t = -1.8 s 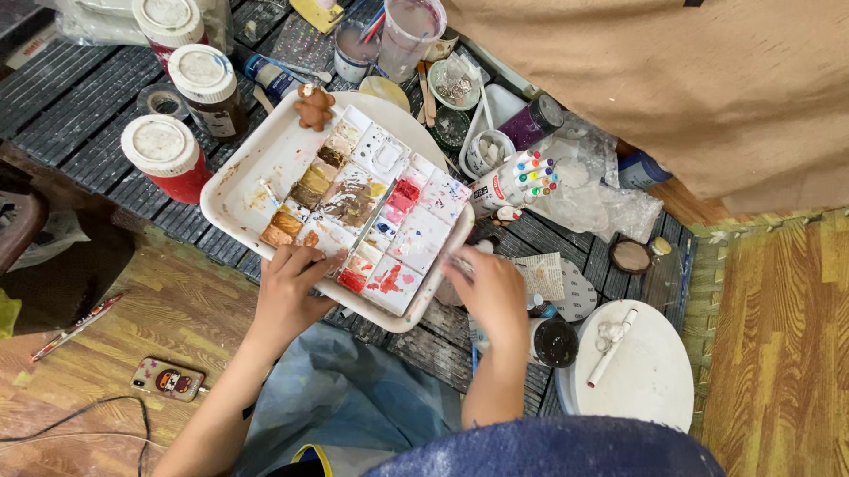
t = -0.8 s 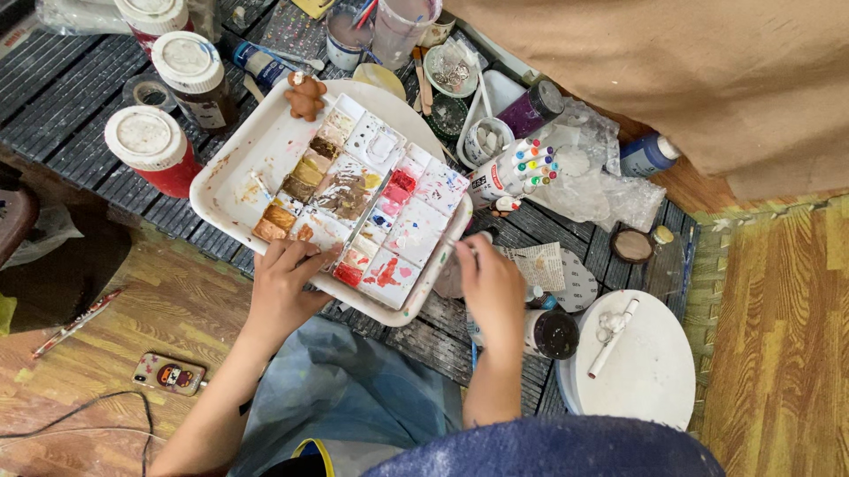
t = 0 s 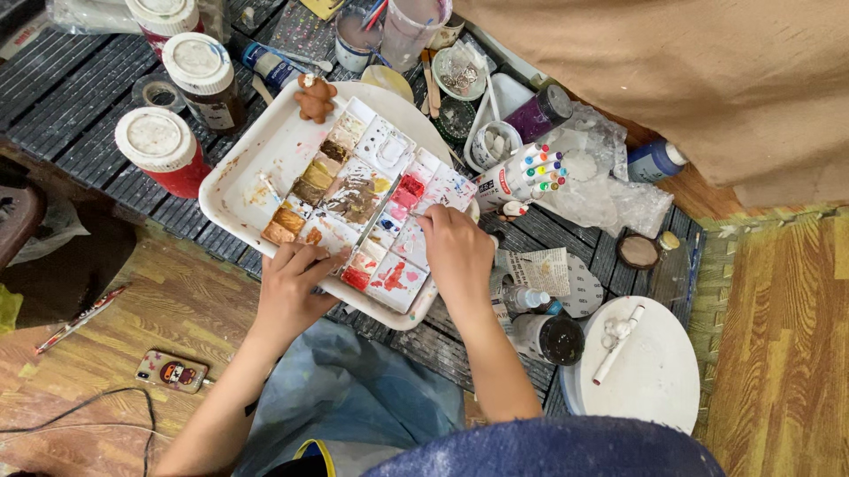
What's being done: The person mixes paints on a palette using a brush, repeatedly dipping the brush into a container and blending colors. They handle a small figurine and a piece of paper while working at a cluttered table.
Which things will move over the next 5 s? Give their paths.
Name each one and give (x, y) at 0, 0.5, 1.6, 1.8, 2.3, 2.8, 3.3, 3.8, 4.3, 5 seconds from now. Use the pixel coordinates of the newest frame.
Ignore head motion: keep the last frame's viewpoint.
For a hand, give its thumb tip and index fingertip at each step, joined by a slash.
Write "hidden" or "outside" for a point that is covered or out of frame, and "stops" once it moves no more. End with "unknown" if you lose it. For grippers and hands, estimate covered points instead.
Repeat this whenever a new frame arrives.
thin metal paint tool: (417, 215) (410, 212) (404, 211) (419, 214) (453, 195) (387, 205) (398, 194) (400, 206) (397, 187) (426, 197)
right hand: (417, 219)/(432, 220) (412, 221)/(426, 220) (406, 218)/(416, 216) (420, 218)/(427, 215) (439, 206)/(445, 205) (386, 206)/(394, 202) (397, 199)/(415, 203) (388, 211)/(406, 203) (392, 199)/(406, 189) (422, 199)/(438, 198)

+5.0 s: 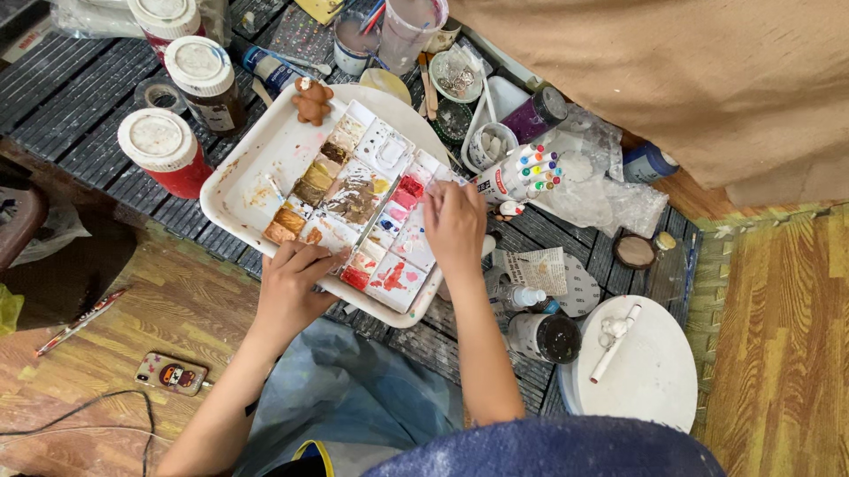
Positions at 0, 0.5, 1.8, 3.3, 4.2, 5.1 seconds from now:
thin metal paint tool: (428, 193) (487, 290) (417, 249) (386, 236) (379, 234) (389, 223)
right hand: (424, 196)/(440, 195) (473, 276)/(493, 280) (425, 258)/(421, 245) (390, 240)/(391, 232) (386, 240)/(386, 231) (395, 234)/(396, 220)

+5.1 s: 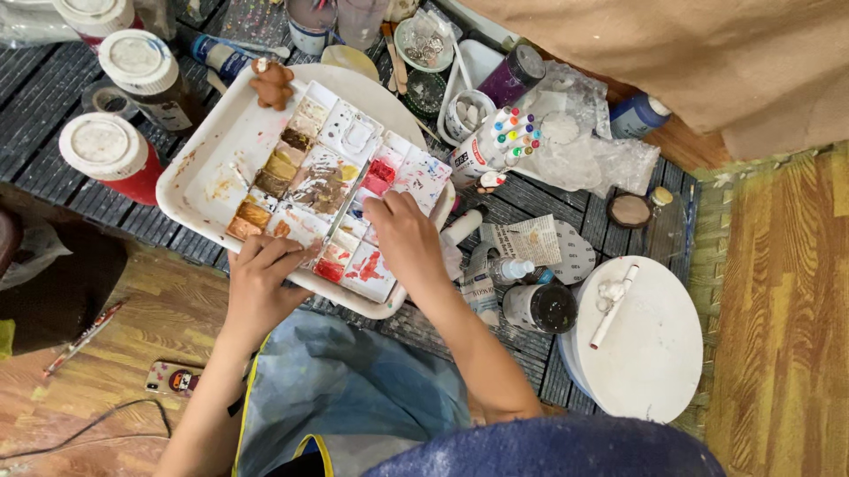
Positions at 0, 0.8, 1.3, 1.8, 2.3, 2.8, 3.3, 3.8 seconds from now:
thin metal paint tool: (363, 208) (361, 205) (362, 207) (366, 211) (382, 215) (398, 234) (429, 278) (535, 368)
left hand: (308, 285)/(315, 250) (309, 289)/(315, 249) (306, 282)/(312, 251) (305, 283)/(310, 250) (299, 298)/(301, 255) (364, 242)/(364, 215) (399, 278)/(397, 264) (451, 325)/(462, 306)
right hand: (370, 218)/(370, 204) (381, 219)/(370, 204) (365, 212)/(369, 205) (365, 214)/(367, 207) (367, 215)/(370, 205) (388, 235)/(390, 227) (425, 278)/(429, 270) (526, 361)/(530, 354)

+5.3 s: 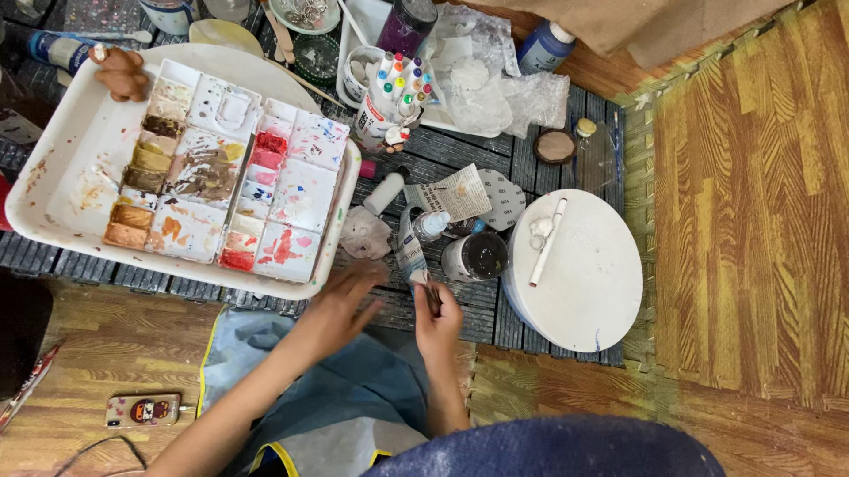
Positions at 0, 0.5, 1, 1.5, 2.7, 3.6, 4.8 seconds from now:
thin metal paint tool: (431, 295) (431, 294) (439, 298) (412, 281) (407, 301) (404, 315) (427, 272)
strip of newspaper: (444, 199) (444, 199) (449, 200) (438, 199) (417, 202) (421, 198) (395, 214)
left hand: (379, 304)/(380, 273) (409, 289)/(409, 281) (411, 287)/(412, 267) (373, 272)/(376, 266) (396, 289)/(407, 287) (397, 294)/(394, 291) (389, 257)/(387, 226)
right hand: (419, 289)/(420, 285) (423, 291)/(419, 287) (431, 291)/(433, 289) (412, 294)/(405, 280) (415, 304)/(404, 326) (417, 317)/(406, 336) (426, 288)/(428, 267)

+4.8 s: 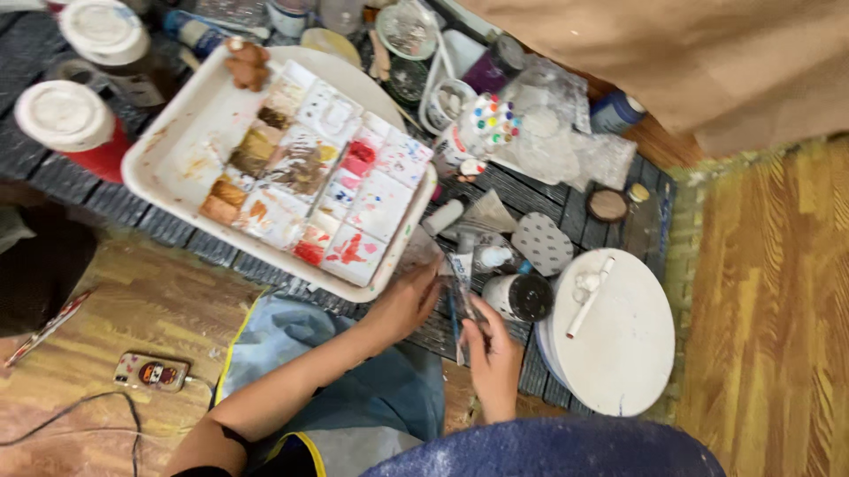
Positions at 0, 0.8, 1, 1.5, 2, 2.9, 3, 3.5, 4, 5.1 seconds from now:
thin metal paint tool: (471, 309) (352, 201) (334, 185) (322, 184) (344, 187) (339, 175) (340, 176) (343, 178) (342, 172) (332, 166)
strip of newspaper: (463, 252) (462, 223) stops
left hand: (435, 286)/(439, 257) (270, 302)/(276, 294) (263, 268)/(252, 256) (292, 265)/(262, 250) (293, 267)/(264, 255) (305, 267)/(274, 249) (307, 267)/(274, 246) (319, 280)/(276, 250) (324, 274)/(277, 247) (315, 275)/(273, 246)
right hand: (468, 325)/(473, 305) (363, 206)/(357, 195) (361, 209)/(345, 194) (344, 208)/(329, 192) (357, 193)/(351, 182) (365, 194)/(349, 180) (365, 193)/(349, 178) (368, 195)/(352, 177) (362, 190)/(354, 184) (346, 182)/(340, 177)

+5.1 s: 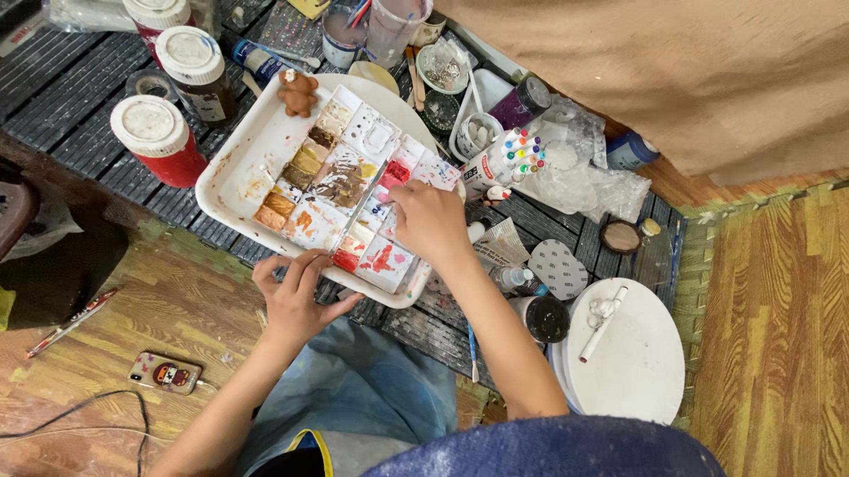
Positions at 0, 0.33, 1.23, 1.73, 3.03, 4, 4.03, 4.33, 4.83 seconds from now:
thin metal paint tool: (387, 189) (398, 204) (466, 320) (465, 348) (473, 346) (434, 316) (434, 317) (440, 311) (449, 311)
left hand: (359, 289)/(327, 258) (354, 289)/(327, 258) (448, 334)/(451, 314) (452, 344)/(455, 335) (313, 269)/(316, 252) (311, 278)/(294, 242) (303, 277)/(284, 241) (271, 279)/(249, 252) (286, 287)/(277, 267)
right hand: (398, 205)/(393, 200) (397, 208)/(392, 203) (469, 327)/(460, 319) (480, 356)/(473, 347) (467, 349)/(470, 335) (420, 316)/(426, 304) (422, 316)/(428, 304) (431, 314)/(436, 303) (439, 311)/(444, 302)

